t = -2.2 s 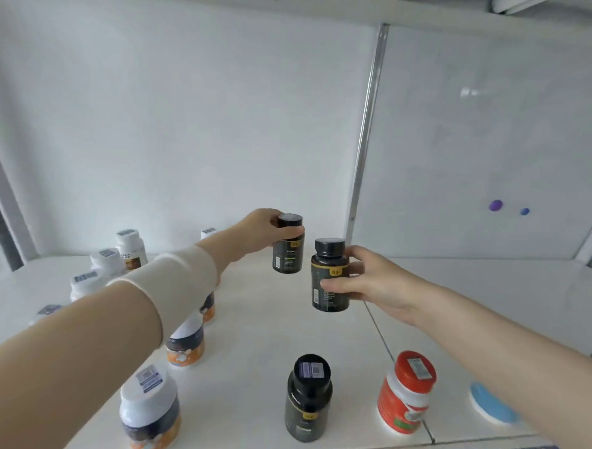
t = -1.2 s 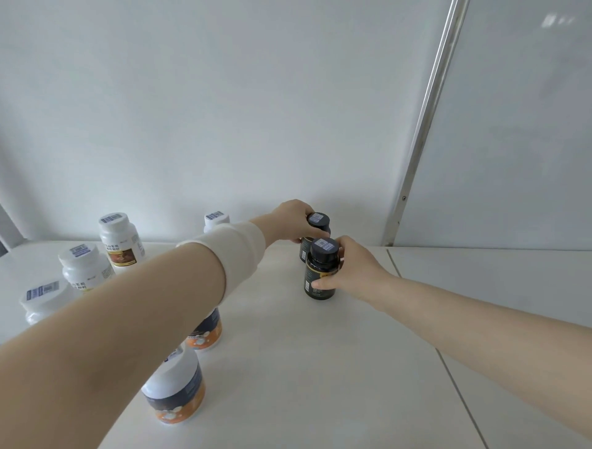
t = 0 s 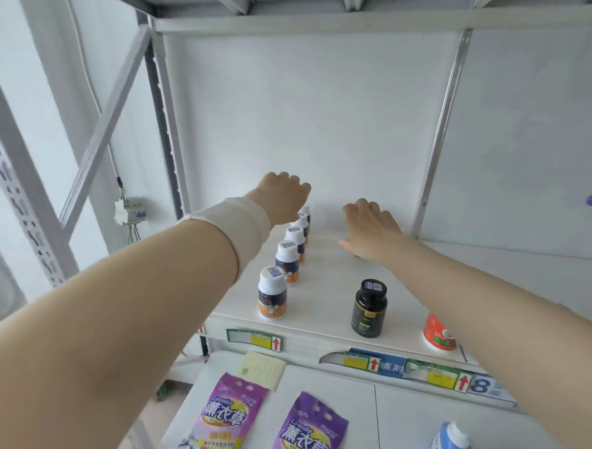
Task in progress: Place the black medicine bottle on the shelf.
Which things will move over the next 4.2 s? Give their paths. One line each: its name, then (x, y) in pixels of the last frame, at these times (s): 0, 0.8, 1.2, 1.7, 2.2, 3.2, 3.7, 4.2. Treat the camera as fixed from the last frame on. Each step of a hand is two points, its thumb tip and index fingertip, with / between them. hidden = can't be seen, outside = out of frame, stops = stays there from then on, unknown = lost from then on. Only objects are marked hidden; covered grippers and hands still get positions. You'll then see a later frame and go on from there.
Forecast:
left hand: (295, 203)/(299, 184) outside outside outside outside outside outside outside
right hand: (340, 236)/(348, 208) outside outside outside outside outside outside outside

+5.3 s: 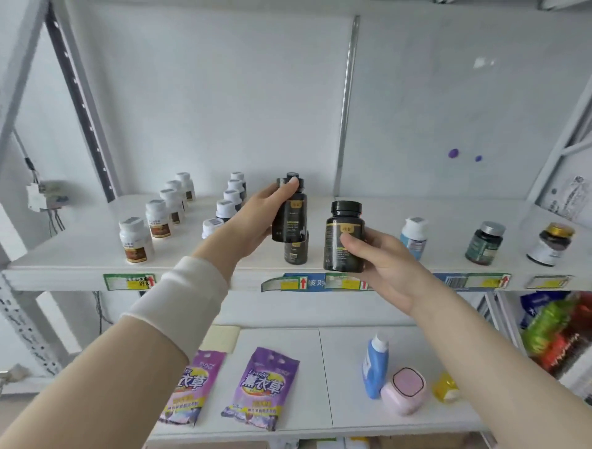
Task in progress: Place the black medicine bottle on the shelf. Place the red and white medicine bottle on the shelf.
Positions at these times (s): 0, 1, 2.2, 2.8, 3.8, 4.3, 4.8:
black medicine bottle: (344, 237) (300, 217) (295, 221) stops
left hand: (297, 182)/(305, 191) (301, 200)/(297, 198) (263, 179)/(262, 164) (4, 243)/(14, 210) outside outside outside
right hand: (340, 238)/(330, 230) (296, 224)/(298, 207) (292, 194)/(305, 183) (96, 251)/(108, 221) outside outside outside

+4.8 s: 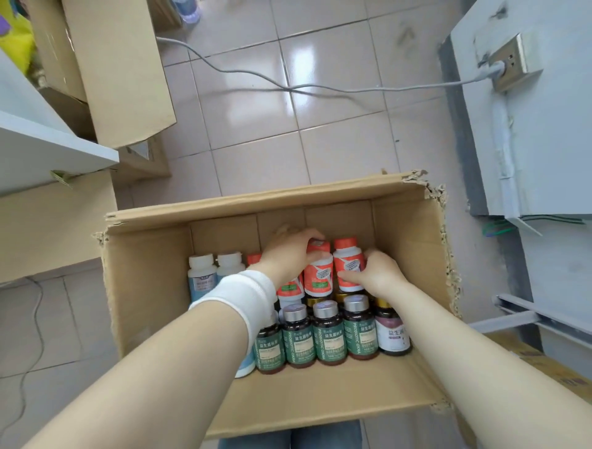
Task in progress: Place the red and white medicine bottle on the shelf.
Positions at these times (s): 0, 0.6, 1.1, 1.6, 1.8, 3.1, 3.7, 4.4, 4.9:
red and white medicine bottle: (317, 269) outside hidden hidden hidden hidden hidden hidden hidden
red and white medicine bottle: (349, 265) (483, 413) hidden hidden hidden hidden hidden hidden hidden
left hand: (327, 250)/(321, 235) (340, 432)/(340, 342) unknown
right hand: (335, 274)/(350, 266) outside/(500, 366) unknown

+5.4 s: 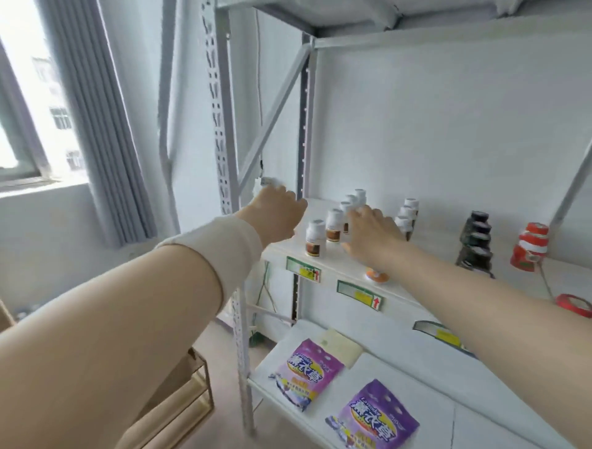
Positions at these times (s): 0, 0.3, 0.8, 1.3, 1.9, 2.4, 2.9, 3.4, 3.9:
red and white medicine bottle: hidden hidden (114, 390) (114, 390) (119, 399) (119, 378) (112, 312) (143, 293) (296, 321)
red and white medicine bottle: hidden hidden (129, 381) (129, 381) (131, 384) (139, 361) (146, 313) (178, 309) (328, 367)
left hand: (293, 223)/(297, 198) (101, 251)/(105, 234) (59, 320)/(58, 309) (94, 369)/(89, 370) (118, 383)/(115, 389) (116, 367)/(113, 371) (111, 301)/(113, 302) (151, 273)/(156, 279) (307, 289)/(317, 301)
right hand: (346, 235)/(350, 216) (160, 258)/(170, 237) (103, 312)/(107, 298) (123, 357)/(128, 352) (126, 388)/(136, 387) (133, 366)/(145, 361) (139, 318)/(153, 316) (169, 313)/(184, 314) (324, 368)/(333, 354)

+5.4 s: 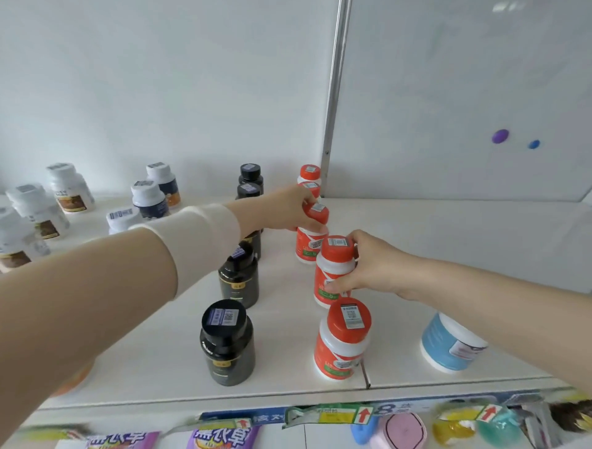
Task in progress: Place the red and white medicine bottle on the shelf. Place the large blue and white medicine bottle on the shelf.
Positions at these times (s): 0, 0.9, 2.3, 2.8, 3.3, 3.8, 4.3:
left hand: (327, 228)/(318, 212) (303, 216)/(300, 183) unknown
right hand: (321, 289)/(330, 249) (337, 252)/(354, 216) unknown

